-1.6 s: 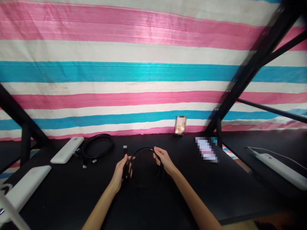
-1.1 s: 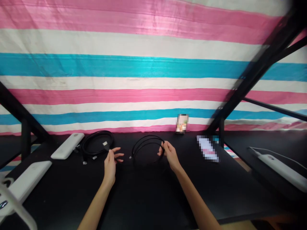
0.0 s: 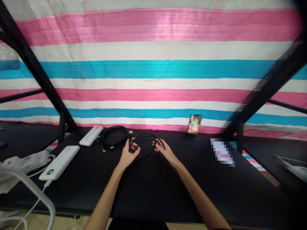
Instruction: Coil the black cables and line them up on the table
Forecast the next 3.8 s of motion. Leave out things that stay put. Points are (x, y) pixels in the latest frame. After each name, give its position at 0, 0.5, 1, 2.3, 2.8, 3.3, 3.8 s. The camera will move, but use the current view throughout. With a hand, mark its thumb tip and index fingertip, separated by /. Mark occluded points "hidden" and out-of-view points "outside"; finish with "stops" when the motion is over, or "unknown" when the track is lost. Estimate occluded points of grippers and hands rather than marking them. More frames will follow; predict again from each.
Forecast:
black cable with silver plugs: (148, 151) (149, 161) (150, 155) (157, 164) (162, 165) (161, 157) (161, 165)
left hand: (141, 147)/(136, 138) (151, 153)/(150, 147) (145, 150)/(148, 147) (149, 156)/(148, 162) (154, 157)/(159, 154) (152, 150)/(150, 152) (158, 156)/(150, 162)
right hand: (156, 145)/(156, 141) (152, 156)/(149, 146) (150, 162)/(150, 168) (166, 150)/(172, 159) (169, 174)/(186, 181) (170, 148)/(171, 143) (165, 153)/(170, 162)

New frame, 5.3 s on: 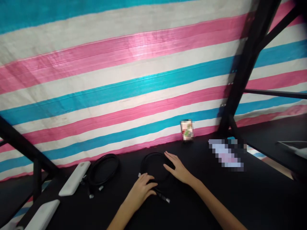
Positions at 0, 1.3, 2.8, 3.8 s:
black cable with silver plugs: (156, 169) (142, 163) stops
black cable with silver plugs: (103, 171) (103, 171) (148, 221) (162, 226)
left hand: (156, 194)/(160, 184) (116, 173)/(114, 168) outside/(153, 206) (112, 210)/(113, 209)
right hand: (166, 164)/(165, 153) (164, 167)/(161, 163) (159, 192)/(154, 184) (237, 188)/(224, 182)

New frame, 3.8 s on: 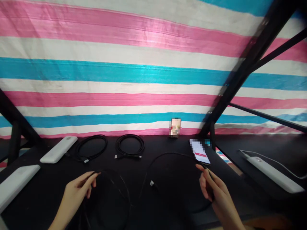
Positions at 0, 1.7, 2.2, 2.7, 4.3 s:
black cable with silver plugs: (141, 188) (135, 182) (129, 182) (140, 185) (138, 186)
left hand: (98, 176)/(98, 177) (37, 190)/(47, 197) (102, 172)/(105, 175) unknown

